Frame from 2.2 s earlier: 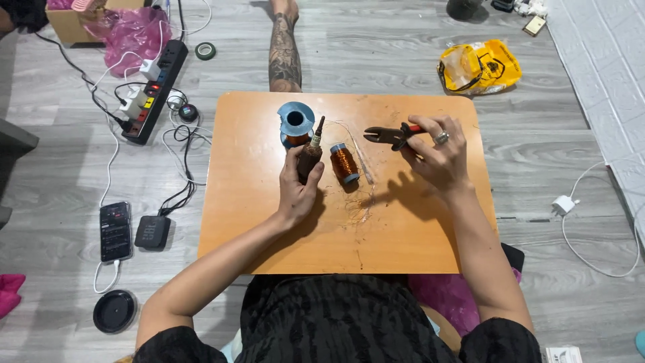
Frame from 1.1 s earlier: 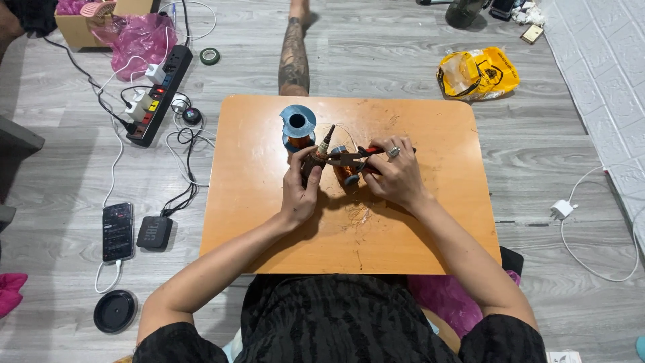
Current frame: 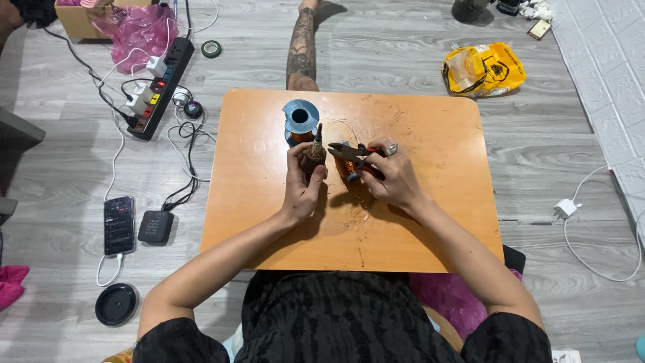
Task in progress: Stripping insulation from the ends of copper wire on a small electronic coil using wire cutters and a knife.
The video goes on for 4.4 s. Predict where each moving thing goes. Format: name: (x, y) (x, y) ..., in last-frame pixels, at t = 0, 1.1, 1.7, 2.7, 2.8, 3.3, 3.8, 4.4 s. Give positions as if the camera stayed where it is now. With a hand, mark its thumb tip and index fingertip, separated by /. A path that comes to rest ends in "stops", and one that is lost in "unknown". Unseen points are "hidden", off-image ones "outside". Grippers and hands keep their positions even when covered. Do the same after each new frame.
red and black handled pliers: (359, 157) (349, 169) (349, 169) (356, 169) (364, 160) stops
left hand: (322, 164)/(315, 142) (323, 171)/(303, 153) (326, 170)/(306, 155) (316, 168)/(317, 144) (311, 168)/(318, 146) (317, 163)/(312, 140) (323, 163)/(316, 139) (327, 165)/(321, 142)
right hand: (358, 167)/(368, 166) (348, 184)/(354, 178) (351, 181)/(362, 181) (354, 179)/(361, 183) (359, 169)/(364, 178) (358, 173)/(370, 171) stops

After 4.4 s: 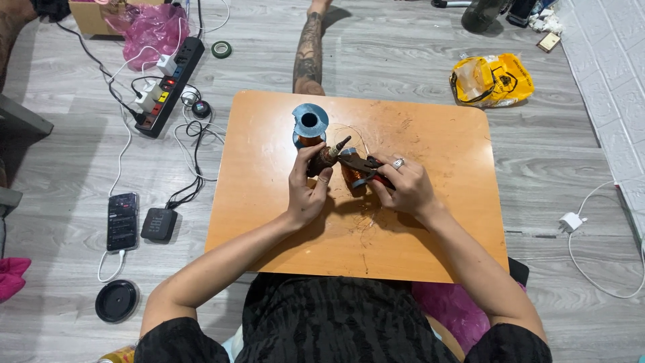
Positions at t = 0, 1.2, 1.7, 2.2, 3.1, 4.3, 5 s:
red and black handled pliers: (368, 167) (370, 163) (370, 167) (371, 164) (367, 164) (399, 138) (427, 138)
left hand: (333, 168)/(328, 145) (327, 164)/(331, 142) (330, 166)/(336, 145) (330, 163)/(336, 143) (327, 159)/(331, 139) (324, 157)/(325, 135) (334, 162)/(336, 143)
right hand: (368, 178)/(378, 174) (371, 176)/(382, 173) (371, 179)/(382, 175) (372, 172)/(382, 167) (370, 170)/(380, 169) (395, 150)/(403, 154) (421, 145)/(434, 156)

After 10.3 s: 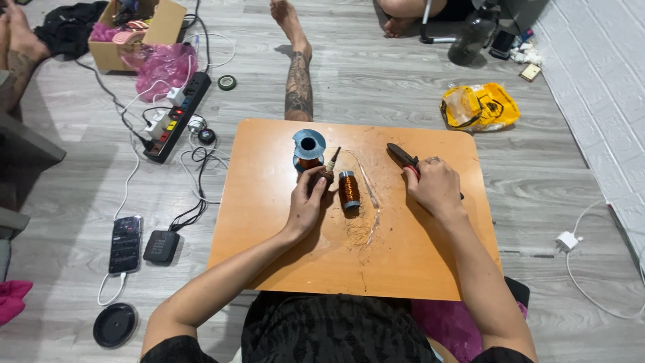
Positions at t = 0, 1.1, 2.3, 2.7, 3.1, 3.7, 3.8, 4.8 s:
red and black handled pliers: (411, 163) (407, 164) (407, 164) (401, 157) (372, 177) (361, 186) stops
right hand: (405, 171)/(419, 177) (404, 171)/(418, 174) (402, 170)/(418, 177) (396, 168)/(410, 172) (372, 189)/(382, 187) (363, 197)/(374, 193) (363, 197)/(373, 193) (370, 199)/(380, 196)

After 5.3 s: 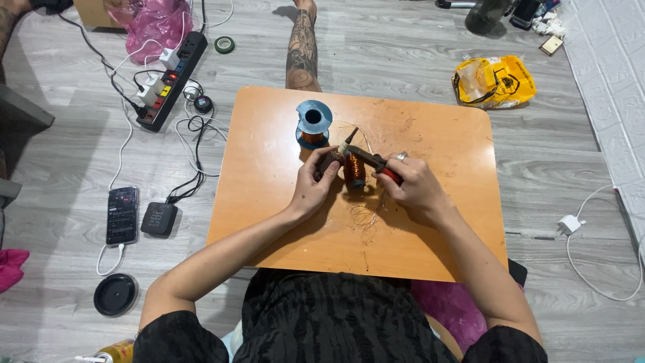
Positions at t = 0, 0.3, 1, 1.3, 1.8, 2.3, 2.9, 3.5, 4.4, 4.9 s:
red and black handled pliers: (378, 164) (423, 130) (433, 126) (416, 129) (406, 141) stops
right hand: (375, 176)/(386, 178) (410, 141)/(427, 151) (430, 153)/(439, 149) (412, 151)/(424, 149) (404, 156)/(414, 157) stops

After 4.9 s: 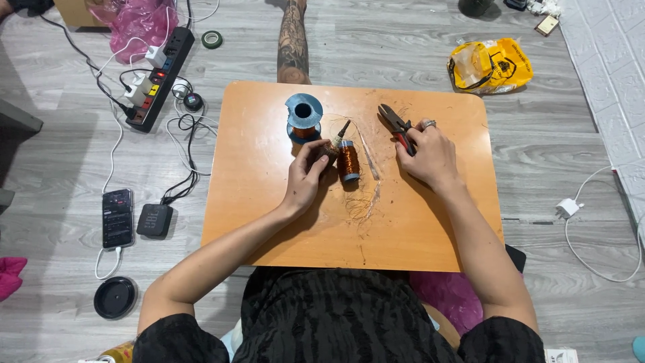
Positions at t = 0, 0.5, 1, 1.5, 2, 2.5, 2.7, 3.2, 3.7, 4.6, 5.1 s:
red and black handled pliers: (400, 129) (399, 129) (403, 127) (394, 126) (369, 153) (364, 154) stops
right hand: (400, 145)/(411, 147) (399, 147)/(412, 146) (400, 144)/(414, 145) (395, 143)/(402, 140) (369, 163)/(382, 161) (372, 164)/(382, 161) (374, 164)/(384, 161) (370, 164)/(377, 161) stops

